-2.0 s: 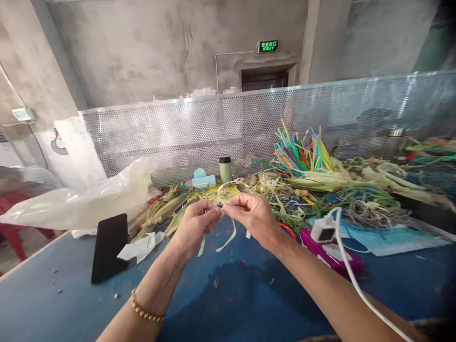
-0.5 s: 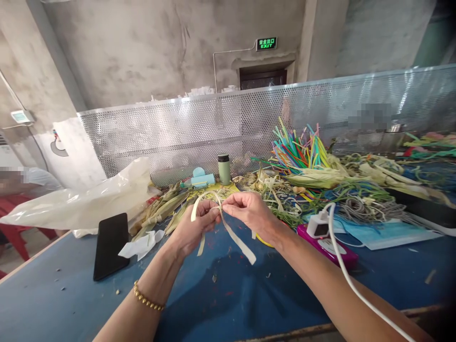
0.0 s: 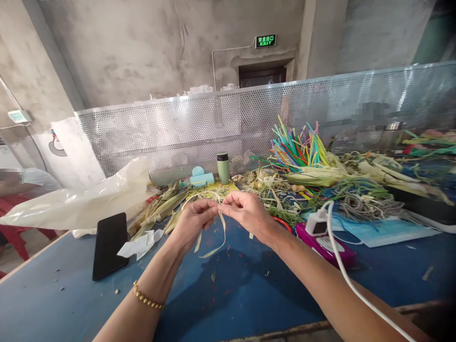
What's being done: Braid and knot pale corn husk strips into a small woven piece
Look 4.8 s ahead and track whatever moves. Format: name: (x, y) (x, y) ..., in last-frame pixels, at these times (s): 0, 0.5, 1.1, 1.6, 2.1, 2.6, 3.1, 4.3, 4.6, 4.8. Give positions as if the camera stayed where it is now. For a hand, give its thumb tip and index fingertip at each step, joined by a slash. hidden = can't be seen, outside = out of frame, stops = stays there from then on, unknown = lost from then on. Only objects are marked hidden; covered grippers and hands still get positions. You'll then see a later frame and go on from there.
left hand: (224, 207)/(221, 212) (224, 209)/(221, 217) (229, 212)/(226, 219) (229, 212)/(226, 220) (225, 210)/(224, 215) (221, 212)/(216, 216) stops
right hand: (219, 205)/(226, 211) (220, 204)/(223, 209) (219, 203)/(227, 209) (219, 206)/(227, 210) (221, 202)/(228, 207) (219, 208)/(221, 212) (222, 210)/(224, 216) (219, 212)/(226, 223) stops

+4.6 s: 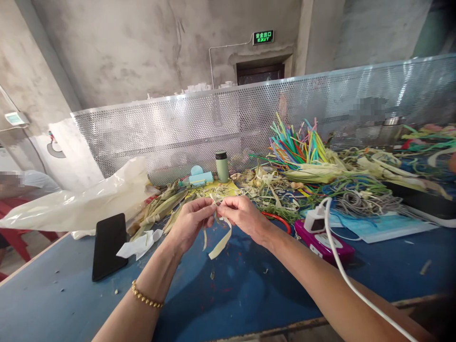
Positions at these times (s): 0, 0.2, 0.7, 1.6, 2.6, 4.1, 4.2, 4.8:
left hand: (219, 207)/(216, 214) (218, 204)/(215, 214) (215, 202)/(212, 212) (219, 209)/(216, 215) (222, 212)/(220, 218) (216, 216)/(215, 221) (216, 218)/(215, 222) (217, 206)/(219, 207)
right hand: (218, 211)/(226, 220) (217, 211)/(224, 221) (215, 212)/(221, 221) (226, 194)/(232, 208) (224, 210)/(224, 214) (223, 220)/(222, 219) (224, 221)/(223, 221) (220, 208)/(225, 209)

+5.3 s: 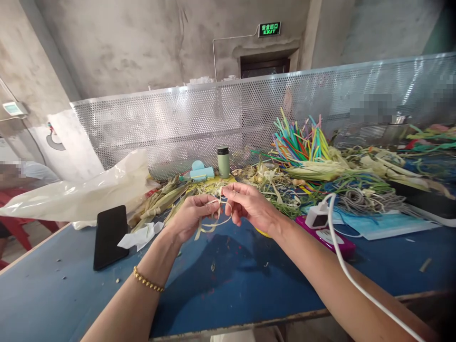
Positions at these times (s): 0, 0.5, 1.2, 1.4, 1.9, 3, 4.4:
right hand: (222, 191)/(222, 196) (218, 198)/(225, 202) (219, 198)/(230, 205) (217, 200)/(227, 209) (220, 206)/(226, 210) (224, 205)/(226, 208) (221, 200)/(228, 207)

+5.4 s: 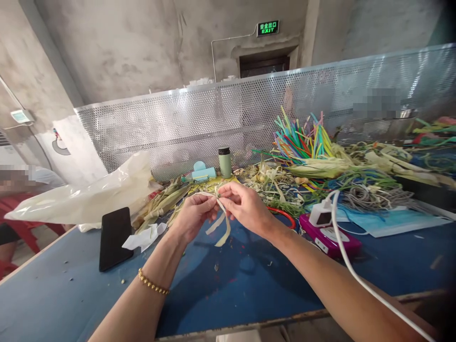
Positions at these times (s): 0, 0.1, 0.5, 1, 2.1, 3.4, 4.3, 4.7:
right hand: (221, 200)/(219, 196) (220, 200)/(220, 198) (220, 198)/(219, 201) (221, 198)/(216, 203) (224, 201)/(218, 209) (221, 201)/(225, 207) (221, 203)/(227, 208) (224, 204)/(228, 204)

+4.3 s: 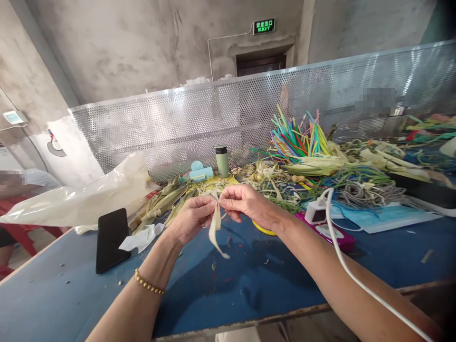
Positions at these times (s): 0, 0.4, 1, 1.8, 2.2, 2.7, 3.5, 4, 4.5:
left hand: (219, 203)/(214, 215) (219, 202)/(217, 213) (219, 205)/(216, 217) (217, 204)/(218, 212) (216, 197)/(212, 209) (217, 195)/(213, 209) (227, 207)/(226, 211) (229, 208)/(231, 212) (230, 208)/(232, 214)
right hand: (217, 202)/(223, 208) (220, 203)/(224, 204) (221, 208)/(224, 209) (221, 200)/(223, 199) (213, 208)/(223, 214) (216, 205)/(219, 217) (220, 193)/(223, 199) stops

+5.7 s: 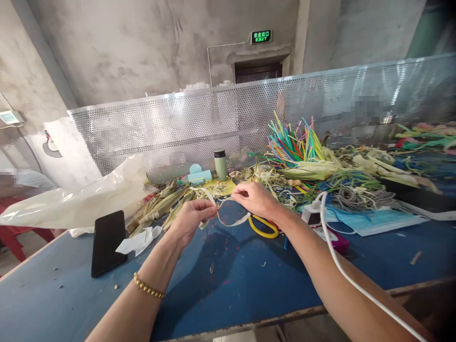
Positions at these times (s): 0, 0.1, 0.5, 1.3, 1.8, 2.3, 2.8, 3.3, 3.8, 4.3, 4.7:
pale corn husk strip braid: (217, 209) (220, 211) (227, 220) (212, 203) (211, 202) (211, 202) (217, 202) (222, 210) (216, 200) stops
left hand: (222, 208)/(218, 214) (224, 210)/(220, 216) (231, 225)/(229, 229) (215, 204)/(217, 198) (215, 203)/(215, 197) (214, 201)/(211, 197) (223, 205)/(217, 194) (228, 210)/(224, 207) (215, 199)/(215, 203) (219, 199)/(217, 201) (219, 199)/(217, 204)
right hand: (233, 195)/(236, 200) (235, 189)/(235, 193) (220, 200)/(224, 202) (215, 201)/(212, 204) (217, 201)/(213, 205) (222, 202)/(209, 206) (221, 197)/(215, 194) (219, 203)/(218, 204) (222, 190)/(229, 202) (219, 199)/(224, 209) (220, 200)/(224, 210)

